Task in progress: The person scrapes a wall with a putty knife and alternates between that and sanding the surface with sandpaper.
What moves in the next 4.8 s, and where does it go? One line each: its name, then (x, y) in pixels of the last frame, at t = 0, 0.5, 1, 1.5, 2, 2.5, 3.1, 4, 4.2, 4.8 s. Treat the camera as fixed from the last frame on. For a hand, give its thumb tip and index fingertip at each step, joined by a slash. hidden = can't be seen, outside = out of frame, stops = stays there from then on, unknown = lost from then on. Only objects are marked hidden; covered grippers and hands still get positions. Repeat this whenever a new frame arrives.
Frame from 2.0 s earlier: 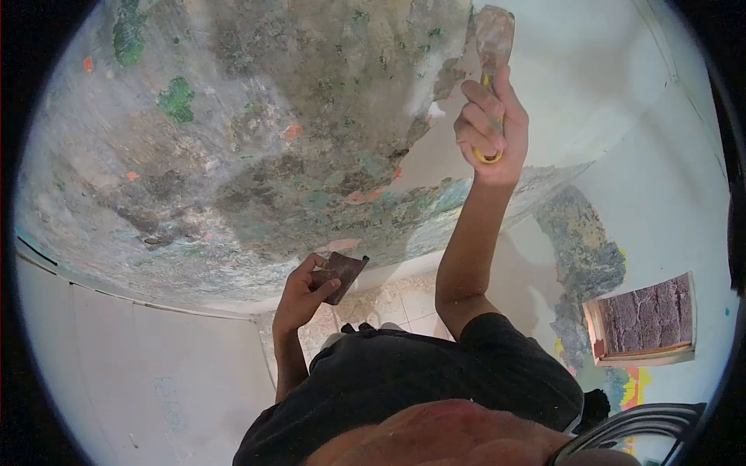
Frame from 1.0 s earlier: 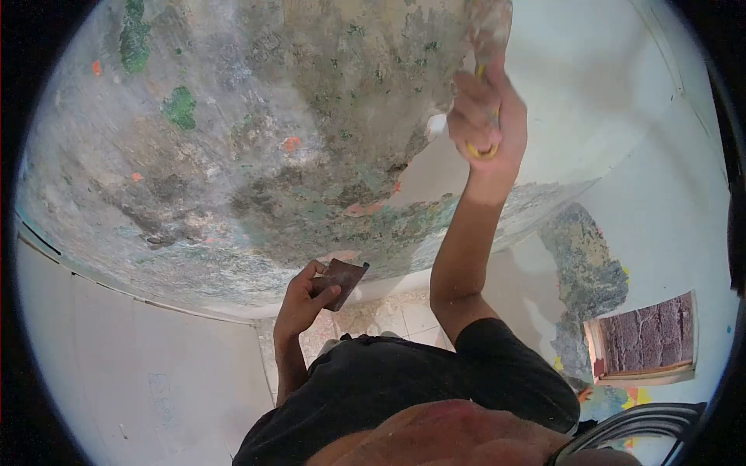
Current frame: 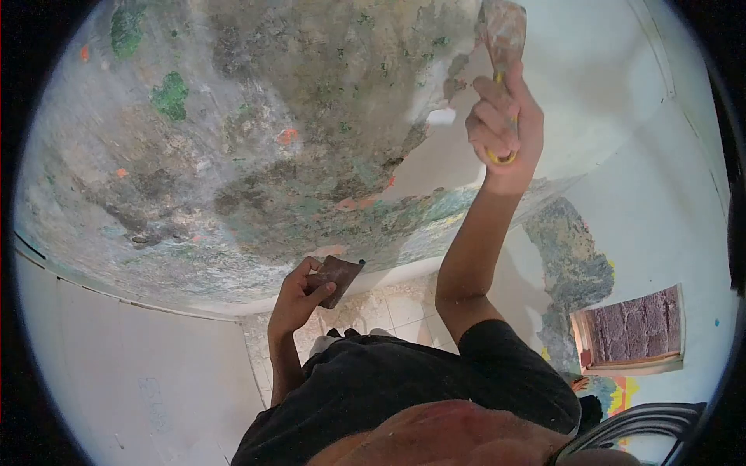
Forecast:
putty knife with yellow handle: (501, 70) (500, 62) (492, 81) (395, 232) (488, 116) (487, 91) (490, 80) (493, 67) (482, 86) (397, 207)
folded brown sandpaper: (337, 278) (335, 281) (327, 285) (318, 298) (328, 294) (305, 291) (312, 288) (308, 293) (306, 294) (313, 300)
left hand: (333, 284)/(324, 273) (329, 287)/(319, 276) (322, 290)/(315, 278) (315, 301)/(305, 292) (324, 300)/(314, 288) (302, 295)/(292, 285) (310, 293)/(301, 283) (306, 297)/(296, 288) (302, 298)/(293, 290) (310, 304)/(300, 295)
right hand: (519, 69)/(500, 55) (517, 62)/(501, 40) (509, 79)/(485, 53) (389, 245)/(387, 221) (493, 119)/(483, 134) (500, 92)/(478, 61) (502, 80)/(480, 50) (507, 68)/(479, 34) (497, 83)/(471, 58) (379, 219)/(398, 196)

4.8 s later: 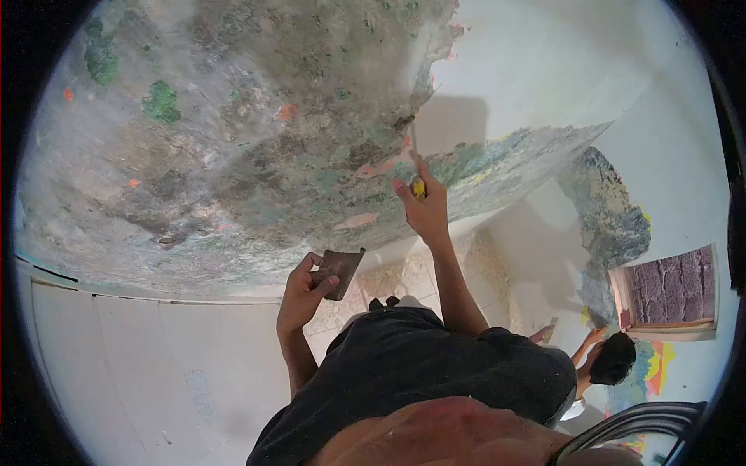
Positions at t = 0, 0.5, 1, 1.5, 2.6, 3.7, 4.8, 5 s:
putty knife with yellow handle: (416, 167) (421, 144) (423, 126) (420, 123) (420, 129) (424, 124) (418, 131) (425, 152)
left hand: (337, 277)/(326, 269) (343, 280)/(333, 271) (329, 282)/(319, 275) (330, 284)/(319, 276) (323, 274)/(314, 266) (321, 280)/(311, 271) (332, 275)/(323, 267) (333, 273)/(323, 265)
right hand: (398, 182)/(416, 156) (408, 150)/(431, 119) (403, 130)/(429, 103) (396, 125)/(428, 95) (398, 129)/(430, 102) (403, 124)/(429, 97) (401, 133)/(428, 105) (403, 152)/(431, 127)

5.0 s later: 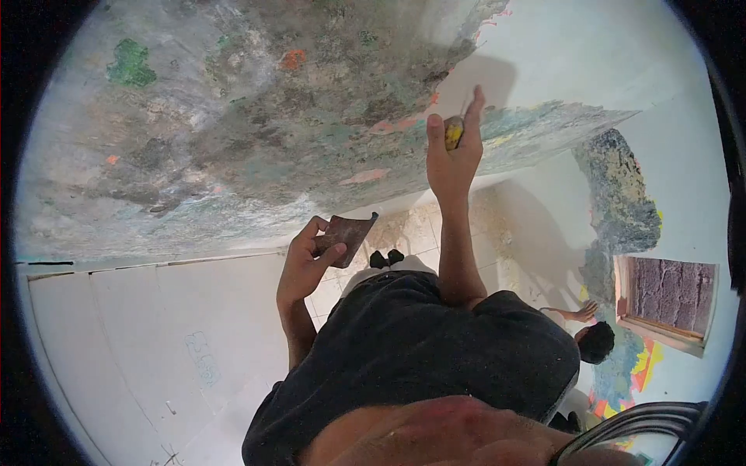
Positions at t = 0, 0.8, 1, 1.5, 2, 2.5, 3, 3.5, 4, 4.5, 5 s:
putty knife with yellow handle: (459, 116) (463, 103) (460, 107) (470, 100) (473, 105) (477, 117) (475, 110) (472, 111) (471, 112) (476, 102) (474, 108)
folded brown sandpaper: (347, 239) (345, 234) (347, 237) (346, 244) (350, 251) (353, 244) (351, 233) (357, 228) (359, 226) (353, 227) (363, 230)
left hand: (343, 244)/(332, 235) (340, 238)/(330, 229) (341, 242)/(331, 232) (342, 248)/(332, 240) (344, 255)/(336, 247) (350, 250)/(340, 241) (348, 241)/(337, 231) (353, 235)/(343, 224) (355, 232)/(343, 224) (350, 237)/(340, 227) (358, 236)/(347, 227)
right hand: (434, 113)/(468, 88) (437, 102)/(473, 73) (439, 103)/(472, 72) (447, 103)/(478, 72) (449, 114)/(461, 87) (485, 121)/(470, 116) (487, 116)/(467, 97) (484, 113)/(461, 88) (480, 110)/(457, 80) (484, 99)/(462, 70) (483, 103)/(457, 72)

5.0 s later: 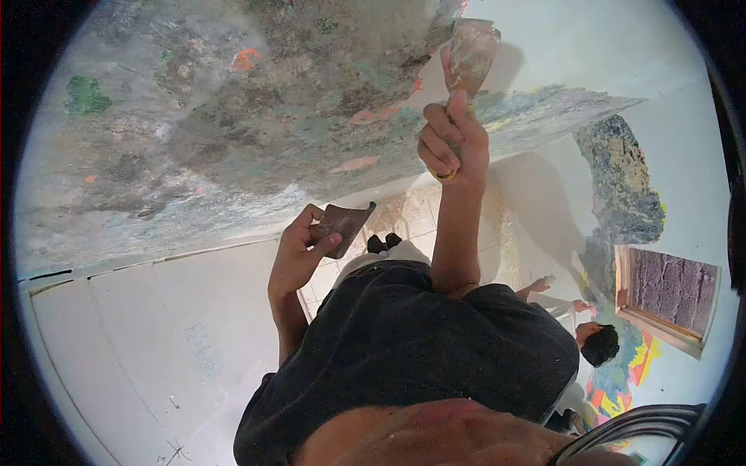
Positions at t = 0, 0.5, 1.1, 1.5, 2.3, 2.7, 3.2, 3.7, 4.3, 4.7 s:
putty knife with yellow handle: (459, 96) (459, 95) (466, 91) (473, 81) (471, 71) (456, 87) (400, 187) (451, 169) (433, 226) (439, 231)
folded brown sandpaper: (344, 228) (346, 234) (336, 238) (331, 232) (330, 228) (327, 226) (352, 212) (375, 206) (390, 257) (404, 272)
left hand: (338, 235)/(327, 226) (341, 239)/(332, 229) (334, 245)/(323, 234) (327, 237)/(316, 226) (327, 237)/(317, 226) (323, 232)/(313, 220) (355, 216)/(344, 206) (334, 221)/(332, 201) (426, 274)/(411, 213) (434, 276)/(440, 256)
right hand: (469, 90)/(440, 55) (467, 89)/(441, 55) (473, 88)/(443, 54) (488, 73)/(456, 31) (473, 69)/(450, 38) (445, 90)/(423, 60) (379, 219)/(374, 195) (401, 194)/(413, 167) (404, 242)/(420, 172) (427, 249)/(447, 175)

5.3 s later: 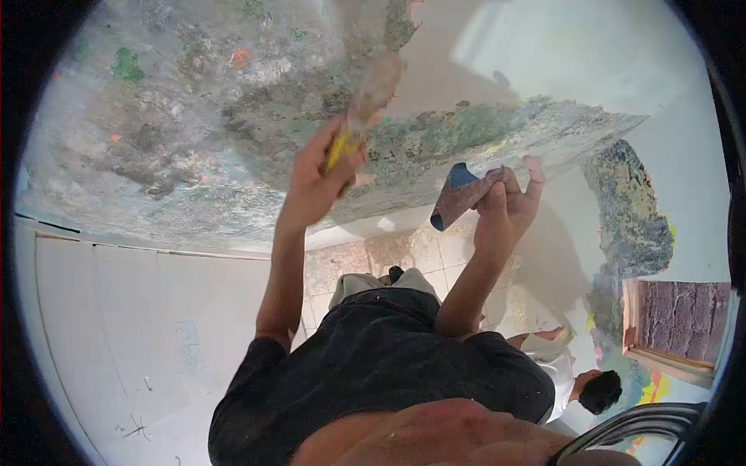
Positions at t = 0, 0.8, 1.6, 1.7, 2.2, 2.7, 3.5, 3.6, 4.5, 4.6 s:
putty knife with yellow handle: (359, 119) (368, 76) (380, 82) (390, 76) (393, 80) (394, 86) (391, 76) (387, 85) (388, 75) (383, 81)
folded brown sandpaper: (463, 195) (440, 188) (443, 193) (442, 191) (450, 195) (445, 197) (435, 203) (439, 202) (420, 200) (420, 203)
left hand: (359, 153)/(354, 119) (375, 103)/(360, 69) (389, 108)/(379, 84) (402, 103)/(392, 78) (409, 101)/(398, 82) (412, 107)/(403, 88) (402, 102)/(386, 79) (400, 107)/(385, 85) (400, 99)/(389, 80) (397, 102)/(385, 82)
right hand: (500, 179)/(525, 157) (468, 170)/(492, 147) (472, 172)/(492, 151) (469, 170)/(491, 151) (478, 175)/(498, 156) (471, 179)/(491, 160) (460, 177)/(479, 156) (462, 176)/(481, 155) (441, 174)/(460, 153) (441, 173)/(461, 152)

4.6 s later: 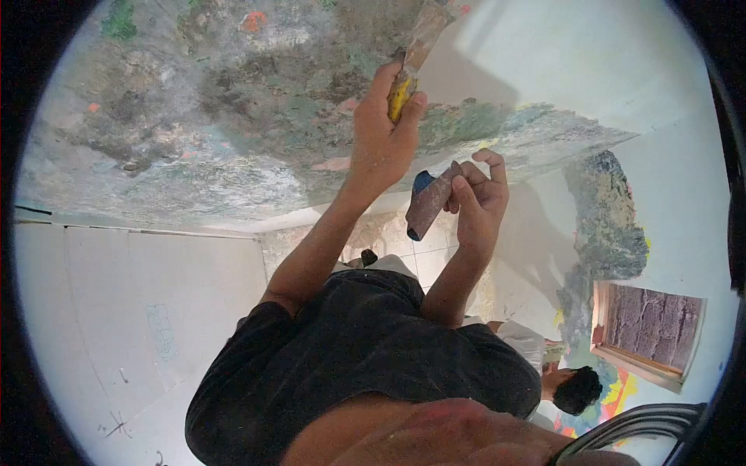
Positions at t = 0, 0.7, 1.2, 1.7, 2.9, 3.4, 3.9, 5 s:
putty knife with yellow handle: (410, 70) (413, 61) (413, 57) (416, 43) (392, 40) (375, 42) (389, 48) (405, 32)
folded brown sandpaper: (430, 200) (437, 207) (431, 204) (426, 205) (424, 209) (428, 209) (418, 203) (417, 212)
left hand: (423, 95)/(411, 71) (425, 87)/(411, 62) (421, 83)/(409, 58) (426, 76)/(412, 54) (400, 61)/(389, 27) (390, 63)/(378, 32) (401, 71)/(395, 42) (419, 59)/(406, 35)
right hand: (456, 172)/(475, 154) (461, 183)/(478, 164) (455, 181)/(475, 164) (451, 180)/(468, 162) (445, 188)/(462, 168) (451, 179)/(467, 161) (440, 179)/(458, 159) (438, 184)/(455, 163)

